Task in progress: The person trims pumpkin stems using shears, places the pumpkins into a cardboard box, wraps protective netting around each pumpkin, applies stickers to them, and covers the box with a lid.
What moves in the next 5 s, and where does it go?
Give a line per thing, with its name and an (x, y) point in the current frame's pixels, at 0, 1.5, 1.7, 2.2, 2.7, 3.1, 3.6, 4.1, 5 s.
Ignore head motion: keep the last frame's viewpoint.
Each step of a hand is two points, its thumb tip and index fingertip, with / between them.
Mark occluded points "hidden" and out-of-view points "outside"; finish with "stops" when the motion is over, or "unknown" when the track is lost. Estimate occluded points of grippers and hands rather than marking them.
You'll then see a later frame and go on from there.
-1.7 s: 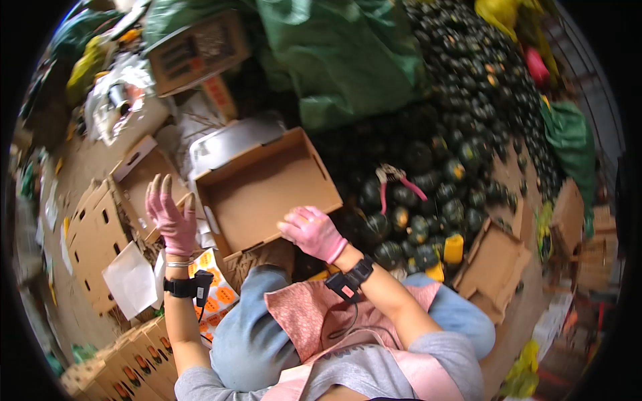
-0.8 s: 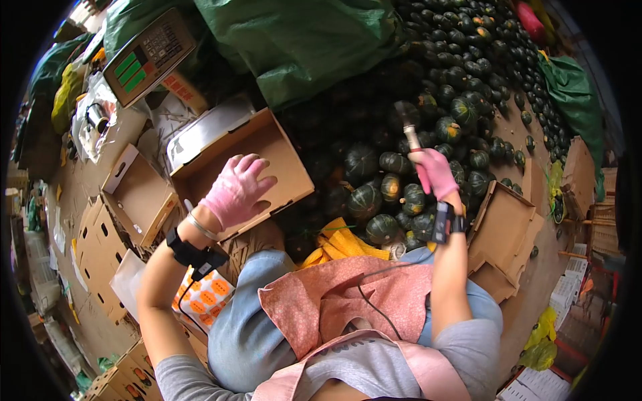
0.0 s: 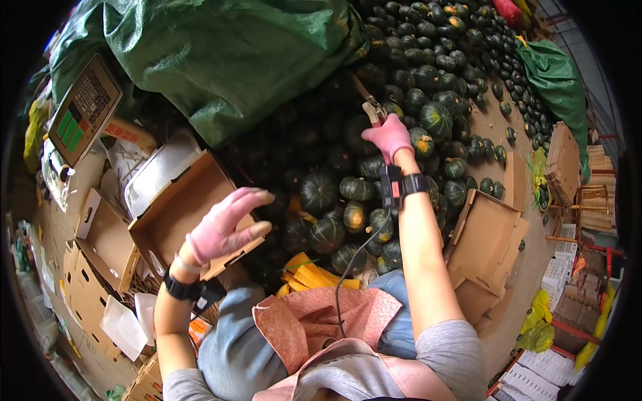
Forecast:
pink-handled pruning shears: (373, 110) (442, 131) (441, 129) (278, 201) (256, 229) (243, 238) (256, 232) (352, 200) (361, 207)
green pumpkin with orange patch: hidden (418, 142) (413, 142) (257, 219) (183, 232) (172, 238) (178, 233) (210, 226) (200, 191)
left hand: (269, 230)/(268, 198) (172, 209)/(159, 197) (172, 212)/(156, 196) (224, 199)/(268, 203) (159, 254)/(176, 198) (160, 262)/(165, 206) (176, 252)/(171, 204) (177, 224)/(220, 195) (192, 209)/(170, 185)
right hand: (366, 134)/(384, 126) (420, 135)/(434, 147) (413, 134)/(431, 145) (264, 227)/(280, 197) (264, 253)/(275, 228) (255, 260)/(269, 233) (265, 249)/(280, 230) (348, 200)/(335, 199) (348, 209)/(344, 209)

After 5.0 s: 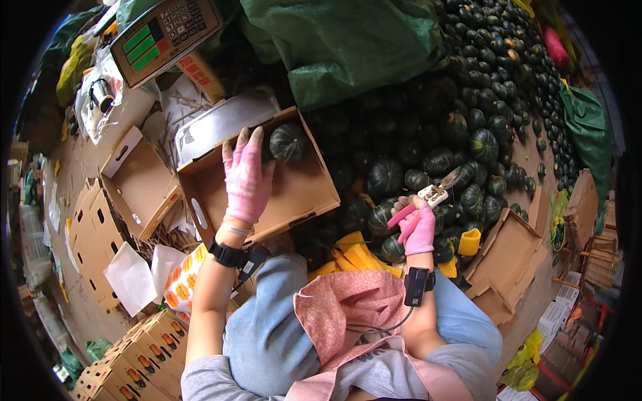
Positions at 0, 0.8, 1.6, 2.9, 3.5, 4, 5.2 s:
pink-handled pruning shears: (430, 195) (378, 192) (361, 203) (439, 195) (429, 204) (420, 204) (428, 176)
green pumpkin with orange patch: (288, 142) (284, 149) (270, 190) (295, 178) (305, 182) (309, 189) (291, 142)
left hand: (269, 160)/(260, 127) (248, 117)/(298, 116) (226, 202)/(275, 139) (252, 183)/(303, 137) (262, 186)/(315, 144) (261, 183)/(326, 151) (292, 140)/(293, 130)
right hand: (417, 196)/(410, 196) (368, 216)/(391, 186) (354, 232)/(374, 206) (416, 215)/(419, 205) (434, 204)/(410, 202) (421, 207)/(398, 206) (410, 187)/(422, 186)

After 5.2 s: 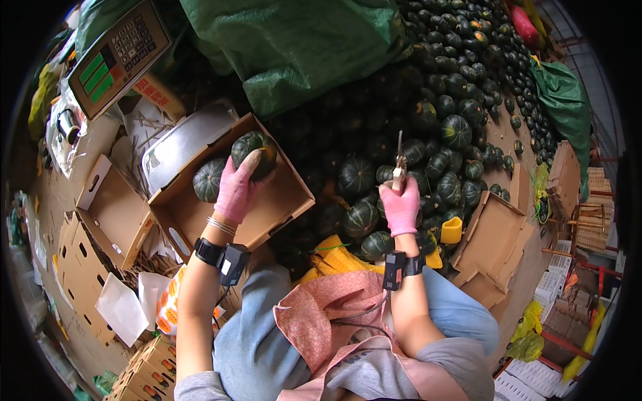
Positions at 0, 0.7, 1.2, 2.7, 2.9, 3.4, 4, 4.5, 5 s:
pink-handled pruning shears: (399, 170) (440, 202) (460, 205) (495, 204) (448, 163) (551, 196) (419, 196) (416, 199) (399, 203)
striped green pumpkin: hidden hidden hidden (262, 188) (308, 209) (391, 159) (365, 146) (326, 155) (326, 155)
left hand: (253, 153)/(254, 142) (356, 225)/(372, 207) (379, 265)/(392, 252) (259, 203)/(279, 177) (321, 224)/(322, 194) (397, 177)/(389, 154) (379, 197)/(373, 176) (346, 167)/(384, 181) (342, 164)/(393, 183)
right hand: (382, 184)/(394, 182) (436, 203)/(420, 203) (461, 208)/(437, 199) (474, 194)/(480, 198) (436, 179)/(442, 177) (534, 211)/(529, 201) (405, 215)/(422, 204) (407, 226)/(423, 193) (394, 228)/(412, 190)

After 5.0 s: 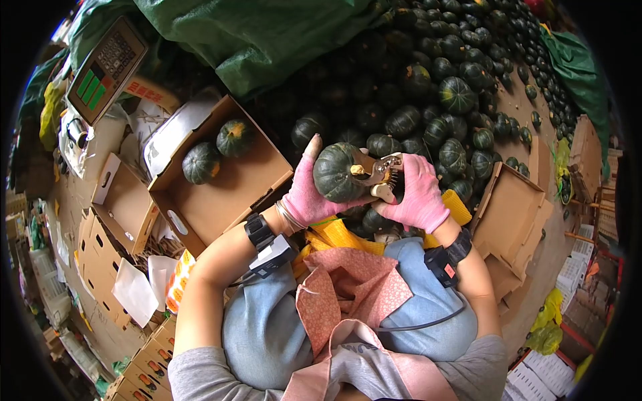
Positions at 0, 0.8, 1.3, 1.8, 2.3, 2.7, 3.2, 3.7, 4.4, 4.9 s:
pink-handled pruning shears: (384, 172) (432, 168) (394, 201) (368, 220) (371, 167) (370, 145) (351, 152) (364, 162) (491, 160) (483, 189)
ribbed green pumpkin: (340, 172) (330, 172) (243, 164) (248, 165) stops
small dark green pumpkin: hidden hidden hidden hidden (329, 183) (259, 150) (285, 171) (308, 180) (186, 178) hidden
left hand: (313, 133)/(371, 150) (299, 132)/(349, 141) (251, 178)/(266, 146) (219, 166)/(199, 128) (335, 210)/(343, 155) (218, 136)/(263, 118) (238, 145)/(310, 152) (255, 164)/(324, 142) (200, 189)/(183, 147) (202, 198)/(173, 158)
right hand: (381, 200)/(398, 158) (420, 183)/(429, 175) (399, 213)/(404, 195) (378, 231)/(378, 208) (353, 202)/(361, 154) (359, 176)/(376, 137) (370, 166)/(371, 124) (387, 172)/(390, 146) (476, 168)/(485, 164) (469, 199)/(473, 187)

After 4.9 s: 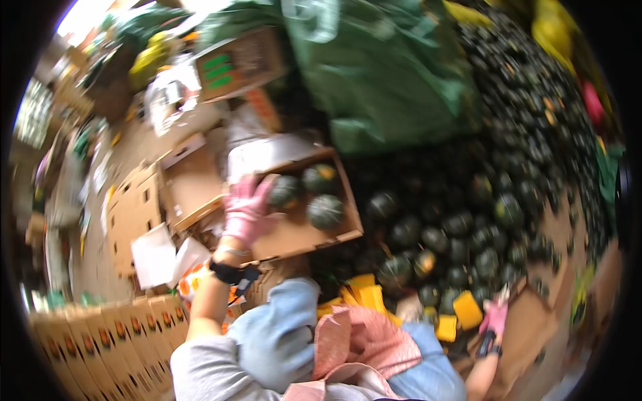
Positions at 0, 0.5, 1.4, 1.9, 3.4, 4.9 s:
pink-handled pruning shears: (501, 299) (491, 290) (486, 255) (480, 258) (476, 225) (478, 224)
left hand: (276, 218)/(270, 175) (290, 222)/(284, 182) (318, 213)/(332, 183) (393, 214)/(400, 201) (204, 219)/(203, 209) (285, 222)/(292, 192)
right hand: (486, 304)/(493, 295) (476, 295)/(486, 285) (468, 264)/(483, 251) (464, 269)/(478, 247) (469, 237)/(495, 223) (397, 251)/(404, 247)

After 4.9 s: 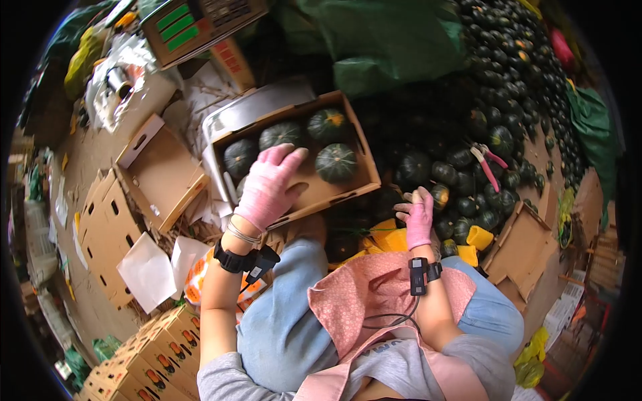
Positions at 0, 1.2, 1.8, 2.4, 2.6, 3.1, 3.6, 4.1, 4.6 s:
pink-handled pruning shears: (481, 156) (481, 156) (481, 156) (481, 156) (481, 156) (479, 154) (463, 155) (399, 173) (410, 160)
green pumpkin with orange patch: (328, 125) (325, 129) (342, 116) (411, 173) (388, 179) (363, 172) (350, 161) (354, 169) (374, 150)
left hand: (300, 186)/(304, 149) (337, 143)/(338, 109) (343, 94)/(360, 106) (392, 158)/(390, 144) (394, 168)/(396, 152) (363, 163)/(379, 154) (313, 137)/(345, 130) (315, 143)/(353, 137) (350, 142)/(362, 119)
right hand: (417, 190)/(418, 185) (401, 208)/(403, 202) (419, 191)/(430, 174) (441, 188)/(423, 139) (418, 196)/(405, 149) (473, 171)/(490, 148) (465, 178)/(477, 155) (408, 201)/(418, 161) (410, 176)/(415, 168)

